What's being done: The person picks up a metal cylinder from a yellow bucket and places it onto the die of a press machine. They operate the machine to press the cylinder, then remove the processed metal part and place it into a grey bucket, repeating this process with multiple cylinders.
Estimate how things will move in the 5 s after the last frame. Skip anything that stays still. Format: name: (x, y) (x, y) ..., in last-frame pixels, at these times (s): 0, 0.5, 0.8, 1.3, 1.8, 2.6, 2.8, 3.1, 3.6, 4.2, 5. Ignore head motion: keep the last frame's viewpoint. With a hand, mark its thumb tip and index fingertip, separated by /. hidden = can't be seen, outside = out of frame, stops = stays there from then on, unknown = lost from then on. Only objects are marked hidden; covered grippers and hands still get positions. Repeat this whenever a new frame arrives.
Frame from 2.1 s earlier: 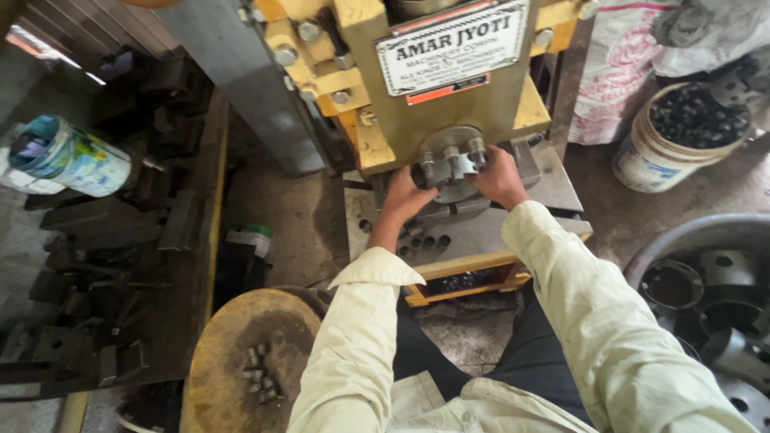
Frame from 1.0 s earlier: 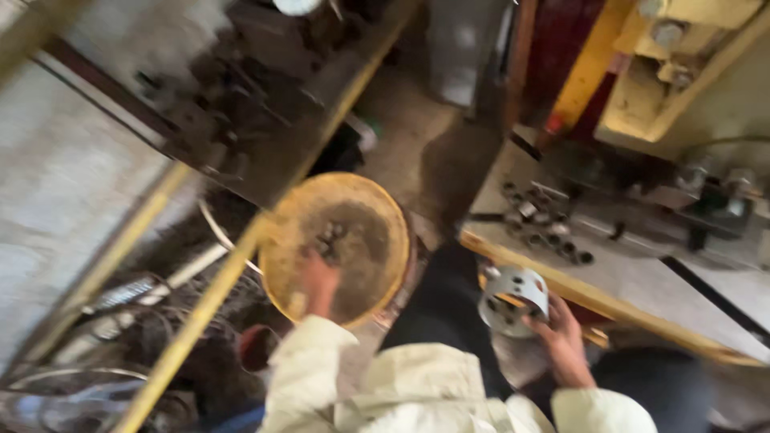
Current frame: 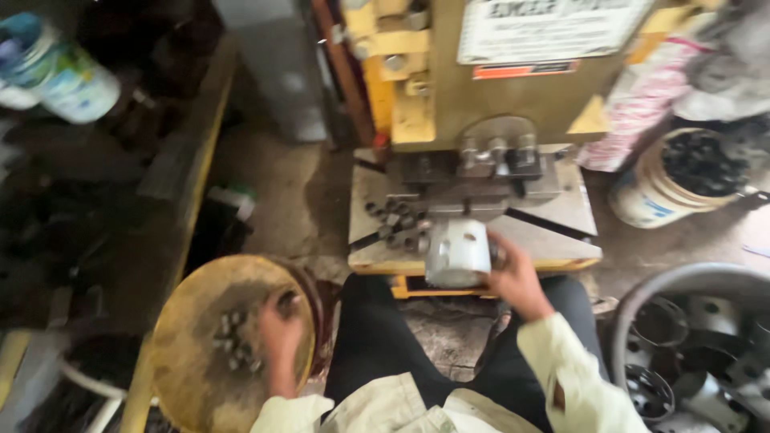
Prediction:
perforated metal cylinder: (457, 253) (493, 194) (501, 184) (493, 187) (488, 180) (486, 181) (486, 179) (486, 180) (488, 179) (488, 178) (497, 191)
small metal bushing: (286, 301) (440, 209) (467, 173) (461, 171) hidden hidden hidden hidden (459, 167) (456, 166) (460, 197)
left hand: (298, 300)/(289, 287) (449, 216)/(444, 196) (487, 175)/(471, 167) (488, 166)/(473, 159) (481, 170)/(461, 160) (484, 163)/(468, 156) (486, 161)/(468, 158) (486, 161)/(471, 161) (485, 191)/(476, 161) (482, 188)/(470, 156) (479, 210)/(462, 161)
right hand: (478, 274)/(479, 232) (518, 197)/(528, 173) (506, 189)/(520, 160) (498, 189)/(513, 170) (493, 187)/(513, 160) (503, 184)/(513, 165) (503, 183)/(512, 163) (503, 183)/(512, 162) (505, 182)/(515, 163) (505, 180)/(512, 162) (509, 210)/(537, 166)

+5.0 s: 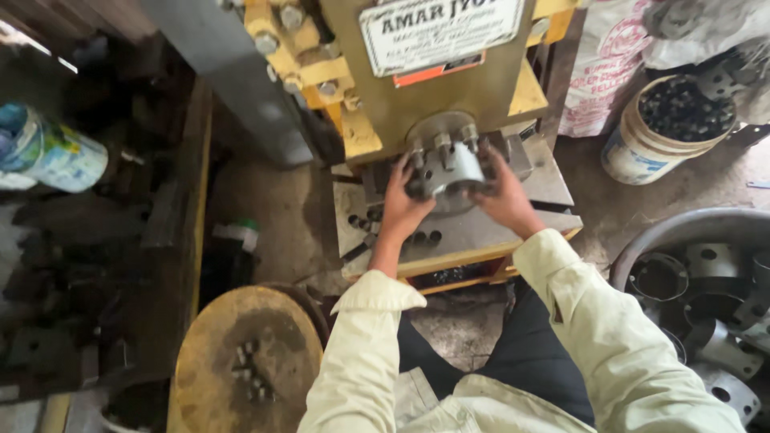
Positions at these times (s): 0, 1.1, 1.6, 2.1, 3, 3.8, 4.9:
perforated metal cylinder: (450, 176) outside hidden hidden hidden hidden hidden
perforated metal cylinder: hidden hidden hidden (596, 296) (430, 323) (437, 168) (445, 157)
left hand: (436, 198)/(410, 152) (449, 337)/(461, 311) (425, 325)/(429, 298) (501, 359)/(487, 304) (263, 366)/(258, 359) (320, 293)/(315, 282) (432, 140)/(415, 151)
right hand: (464, 192)/(484, 142) outside (691, 400)/(726, 364) (611, 295)/(635, 274) (443, 337)/(440, 291) (447, 179)/(456, 138) (449, 161)/(456, 134)

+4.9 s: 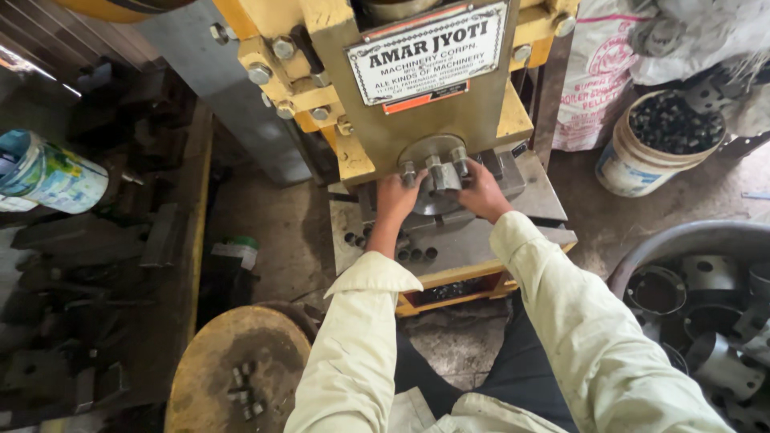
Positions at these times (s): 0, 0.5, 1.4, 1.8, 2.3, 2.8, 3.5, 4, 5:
perforated metal cylinder: (438, 188) (435, 192) (433, 191) (432, 191) (436, 203) (428, 280) (434, 280) (438, 285) (439, 192)
small metal bushing: hidden hidden (398, 194) (397, 192) (401, 209) (398, 267) (404, 265) (406, 265) hidden
left hand: (426, 172)/(410, 181) (424, 177)/(408, 190) (426, 209)/(403, 180) (422, 205)/(399, 172) (423, 220)/(392, 175) (310, 318)/(285, 304) (259, 395)/(228, 392) (314, 317)/(288, 314) (394, 255)/(388, 245)
right hand: (442, 192)/(448, 166) (445, 197)/(448, 174) (444, 193)/(446, 175) (447, 189)/(451, 176) (446, 217)/(470, 167) (431, 304)/(446, 258) (438, 306)/(450, 262) (445, 313)/(460, 267) (452, 200)/(455, 173)

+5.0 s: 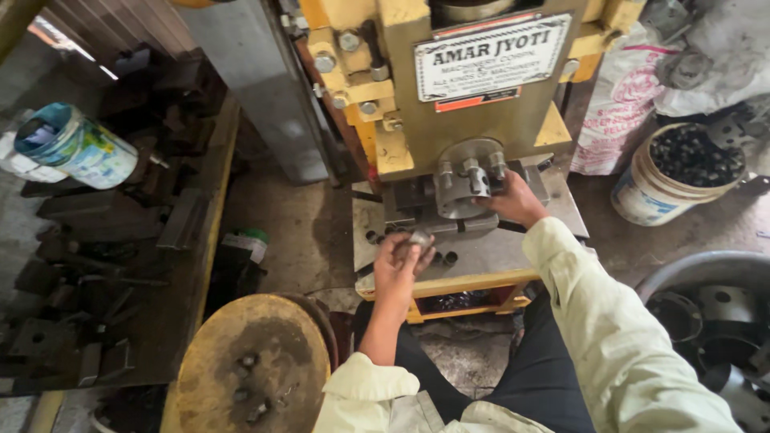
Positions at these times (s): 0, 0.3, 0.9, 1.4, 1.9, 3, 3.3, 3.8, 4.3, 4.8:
small metal bushing: (419, 241) (419, 207) hidden hidden hidden hidden (423, 181) (424, 181) (424, 184) (426, 200)
left hand: (418, 247)/(412, 237) (430, 218)/(410, 199) (454, 173)/(442, 174) (455, 172)/(436, 164) (451, 169)/(434, 173) (447, 171)/(437, 161) (437, 194)/(422, 164) (443, 198)/(422, 161) (443, 200)/(429, 168) (450, 221)/(423, 169)

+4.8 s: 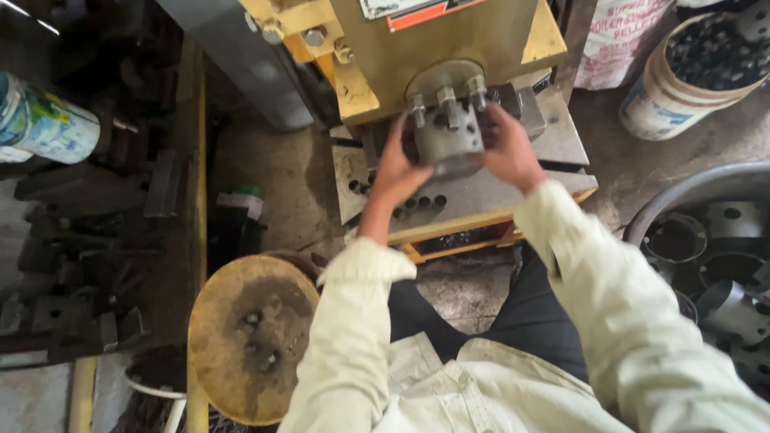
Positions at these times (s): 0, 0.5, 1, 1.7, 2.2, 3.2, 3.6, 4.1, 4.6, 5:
perforated metal cylinder: (449, 141) (435, 230) (416, 287) (413, 328) (395, 286) (427, 303) (444, 324) (428, 320) (423, 317) (424, 285)
small metal bushing: hidden hidden (359, 269) (355, 337) (351, 285) (374, 324) (386, 342) (433, 321) (402, 274) (389, 256)
small metal bushing: (410, 147) (399, 220) (447, 334) (444, 319) (367, 278) (401, 252) (428, 264) hidden hidden hidden
left hand: (438, 168)/(404, 112) (406, 267)/(380, 196) (296, 339)/(267, 330) (286, 349)/(264, 341) (278, 317)/(266, 311) (379, 327)/(370, 302) (386, 339)/(383, 319) (423, 347)/(401, 313) (377, 322)/(372, 287) (370, 297)/(379, 273)
right hand: (459, 152)/(477, 98) (461, 264)/(466, 194) (430, 305)/(447, 245) (432, 300)/(416, 273) (417, 312)/(425, 251) (437, 312)/(449, 282) (454, 311)/(479, 297) (421, 338)/(431, 273) (441, 360)/(429, 321) (424, 326)/(443, 263)

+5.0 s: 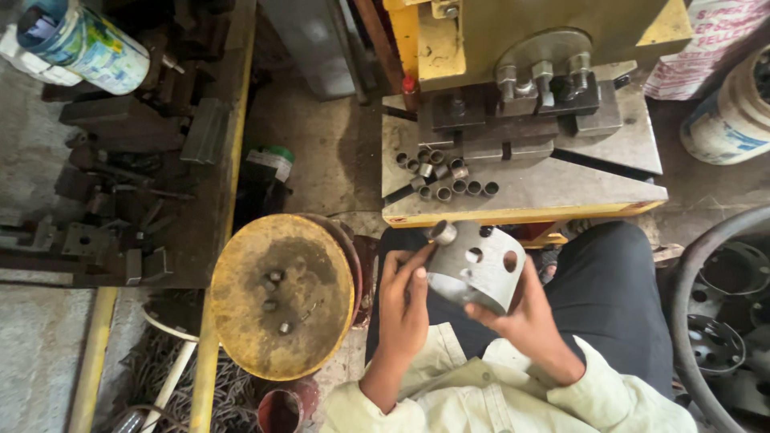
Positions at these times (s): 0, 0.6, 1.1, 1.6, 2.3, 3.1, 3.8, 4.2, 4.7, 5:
perforated metal cylinder: (476, 267) (506, 217) (512, 121) (516, 111) (515, 114) (507, 111) (510, 113) stops
small metal bushing: hidden (449, 260) (435, 220) (468, 105) hidden hidden hidden hidden hidden hidden
left hand: (422, 270)/(431, 248) (451, 270)/(441, 242) (450, 227)/(437, 206) (481, 108)/(474, 91) (487, 87)/(475, 84) (494, 91)/(476, 104) (504, 93)/(486, 94) (507, 94)/(484, 98) (512, 90)/(489, 76) (509, 93)/(486, 81)
right hand: (467, 309)/(494, 248) (516, 246)/(539, 198) (526, 139)/(555, 91) (528, 118)/(539, 84) (525, 124)/(539, 86) (512, 126)/(530, 91) (517, 122)/(537, 94) (519, 121)/(535, 94) (527, 115)/(543, 89) (523, 114)/(541, 91)

